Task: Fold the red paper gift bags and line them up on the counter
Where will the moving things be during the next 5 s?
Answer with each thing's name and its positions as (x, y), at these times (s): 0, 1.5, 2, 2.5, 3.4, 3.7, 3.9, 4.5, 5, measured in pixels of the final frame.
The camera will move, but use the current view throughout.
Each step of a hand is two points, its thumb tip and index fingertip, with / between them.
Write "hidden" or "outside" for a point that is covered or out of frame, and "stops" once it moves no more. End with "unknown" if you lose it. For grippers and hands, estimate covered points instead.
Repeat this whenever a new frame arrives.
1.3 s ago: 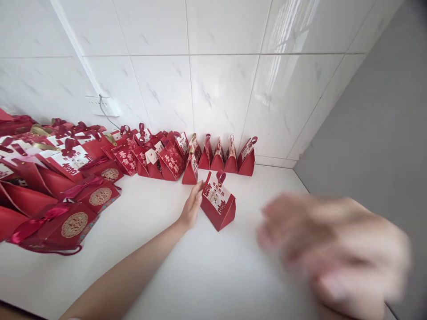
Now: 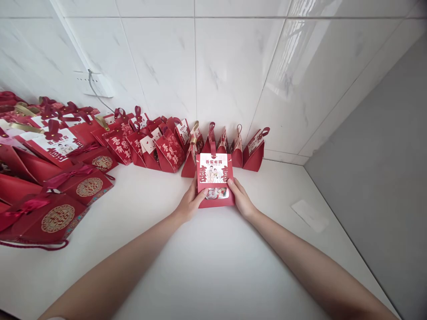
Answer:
red triangular paper gift bag with white illustrated card: (215, 180) (208, 191) (208, 189) (210, 176) (220, 181) (223, 183) stops
left hand: (206, 188)/(205, 173) (195, 178)/(189, 158) (198, 185)/(189, 165) (200, 184)/(200, 170) (199, 186)/(206, 181) (199, 189)/(206, 179) (201, 192)/(205, 178) stops
right hand: (227, 181)/(221, 175) (216, 207)/(217, 181) (217, 205)/(216, 181) (225, 186)/(220, 180) (233, 184)/(230, 170) (232, 183)/(229, 170) (232, 183)/(229, 170) (232, 183)/(229, 171) (231, 187)/(229, 171)

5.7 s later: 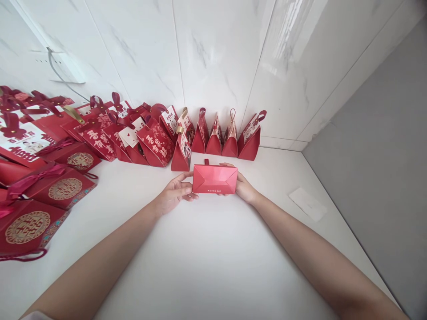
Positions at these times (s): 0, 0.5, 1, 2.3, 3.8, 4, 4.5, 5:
red triangular paper gift bag with white illustrated card: (215, 179) (209, 176) (212, 175) (203, 175) stops
left hand: (192, 190)/(196, 174) (185, 177)/(198, 174) (192, 179)/(199, 177) (196, 193)/(202, 172) stops
right hand: (224, 180)/(221, 166) (227, 175)/(227, 160) (225, 192)/(220, 174) (215, 202)/(202, 191) (217, 199)/(200, 197) (216, 199)/(200, 198) (216, 200)/(199, 195) (209, 209)/(192, 207)

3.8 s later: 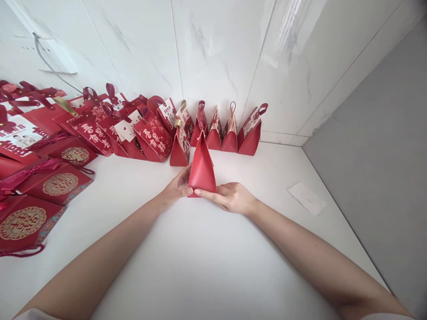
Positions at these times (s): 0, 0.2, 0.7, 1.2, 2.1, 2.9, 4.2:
red triangular paper gift bag with white illustrated card: (202, 170) (202, 170) (202, 170) (203, 167) (203, 167) (210, 176) (209, 168)
left hand: (193, 189)/(198, 162) (194, 189)/(198, 162) (194, 189)/(200, 165) (194, 189)/(200, 168) (196, 189)/(200, 169) (199, 197)/(202, 165) (177, 179)/(172, 180)
right hand: (216, 194)/(199, 191) (216, 194)/(199, 193) (215, 195)/(198, 190) (208, 204)/(191, 202) (206, 208)/(189, 209) (215, 185)/(230, 154) (222, 173)/(218, 169)

